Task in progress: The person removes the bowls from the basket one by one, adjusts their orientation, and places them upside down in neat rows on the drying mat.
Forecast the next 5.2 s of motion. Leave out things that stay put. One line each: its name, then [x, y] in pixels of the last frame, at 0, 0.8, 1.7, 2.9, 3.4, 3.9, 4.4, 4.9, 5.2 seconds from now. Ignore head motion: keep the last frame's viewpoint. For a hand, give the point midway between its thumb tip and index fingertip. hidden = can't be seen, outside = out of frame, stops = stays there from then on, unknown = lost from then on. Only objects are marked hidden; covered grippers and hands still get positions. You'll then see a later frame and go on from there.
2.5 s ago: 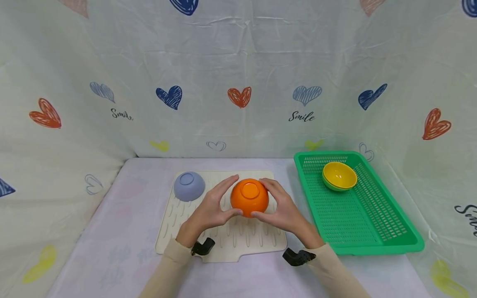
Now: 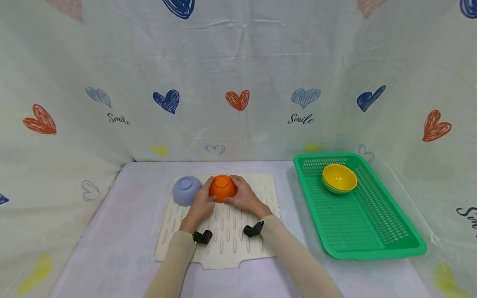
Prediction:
left hand: [211, 188] [211, 188] [223, 188] [216, 186] stops
right hand: [223, 189] [223, 189] [255, 181] [337, 157] [340, 170] [337, 174] [338, 174] [342, 173] [341, 172]

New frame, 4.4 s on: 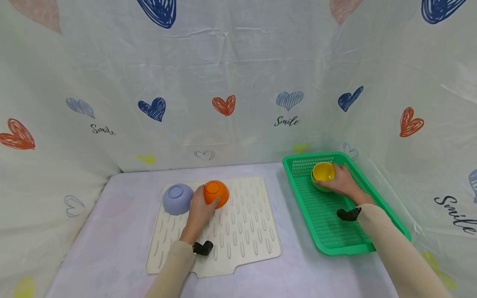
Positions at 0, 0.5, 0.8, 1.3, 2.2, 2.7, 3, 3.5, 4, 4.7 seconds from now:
yellow bowl: [325, 174] [327, 173] [328, 172] [323, 172] [298, 183] [283, 192] [278, 197] [273, 200] [271, 203] [270, 205]
left hand: [208, 194] [208, 193] [208, 193] [204, 195] [247, 194] [260, 197] [263, 199] [262, 201] [261, 202] [257, 203]
right hand: [325, 173] [329, 171] [328, 170] [323, 171] [294, 182] [279, 194] [273, 198] [268, 202] [265, 204] [268, 193]

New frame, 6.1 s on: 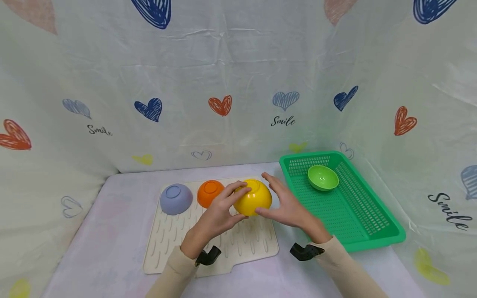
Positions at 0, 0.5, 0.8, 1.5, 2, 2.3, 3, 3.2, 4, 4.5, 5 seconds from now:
yellow bowl: [253, 198] [251, 200] [249, 198] [246, 202] [248, 202] [248, 198] [245, 196] [246, 194] stops
left hand: [247, 206] [245, 209] [244, 206] [237, 205] [238, 204] [237, 199] [234, 194] [234, 193] stops
right hand: [257, 192] [251, 198] [252, 198] [250, 204] [252, 203] [251, 199] [250, 196] [250, 195] stops

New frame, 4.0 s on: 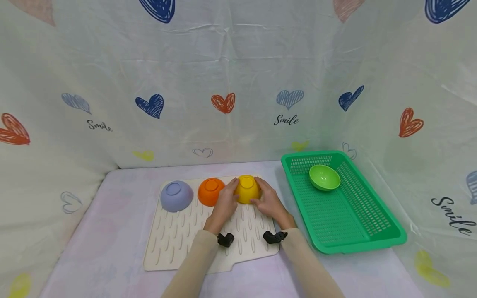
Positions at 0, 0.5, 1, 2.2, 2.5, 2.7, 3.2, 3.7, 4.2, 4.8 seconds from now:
left hand: [236, 188] [236, 189] [238, 190] [238, 189] [237, 189] [234, 189] [231, 193] [233, 197] [232, 204] [235, 214]
right hand: [251, 189] [250, 190] [250, 191] [250, 190] [250, 190] [252, 190] [273, 182] [313, 155] [331, 153] [329, 166]

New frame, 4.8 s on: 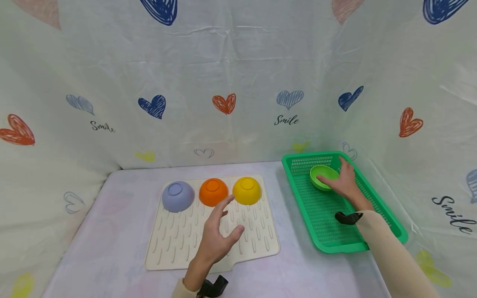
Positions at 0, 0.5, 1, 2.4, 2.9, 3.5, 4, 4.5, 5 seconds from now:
green bowl: [324, 178] [324, 178] [323, 176] [324, 178] [321, 175] [318, 177] [312, 182] [301, 192] [299, 195]
left hand: [236, 213] [252, 216] [257, 217] [263, 213] [262, 204] [263, 192] [272, 192] [284, 190] [286, 191]
right hand: [330, 166] [327, 171] [325, 174] [326, 178] [322, 174] [319, 176] [310, 180] [298, 191] [296, 195]

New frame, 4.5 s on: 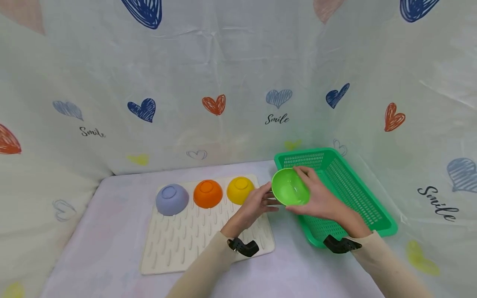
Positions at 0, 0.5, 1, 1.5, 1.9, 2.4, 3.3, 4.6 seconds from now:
green bowl: [291, 188] [289, 190] [286, 194] [282, 193] [276, 194] [264, 194] [254, 201] [229, 213]
left hand: [276, 187] [278, 188] [275, 194] [271, 193] [263, 194] [252, 197] [247, 211] [218, 217]
right hand: [289, 188] [287, 191] [284, 194] [280, 195] [274, 193] [269, 186] [258, 197] [229, 216]

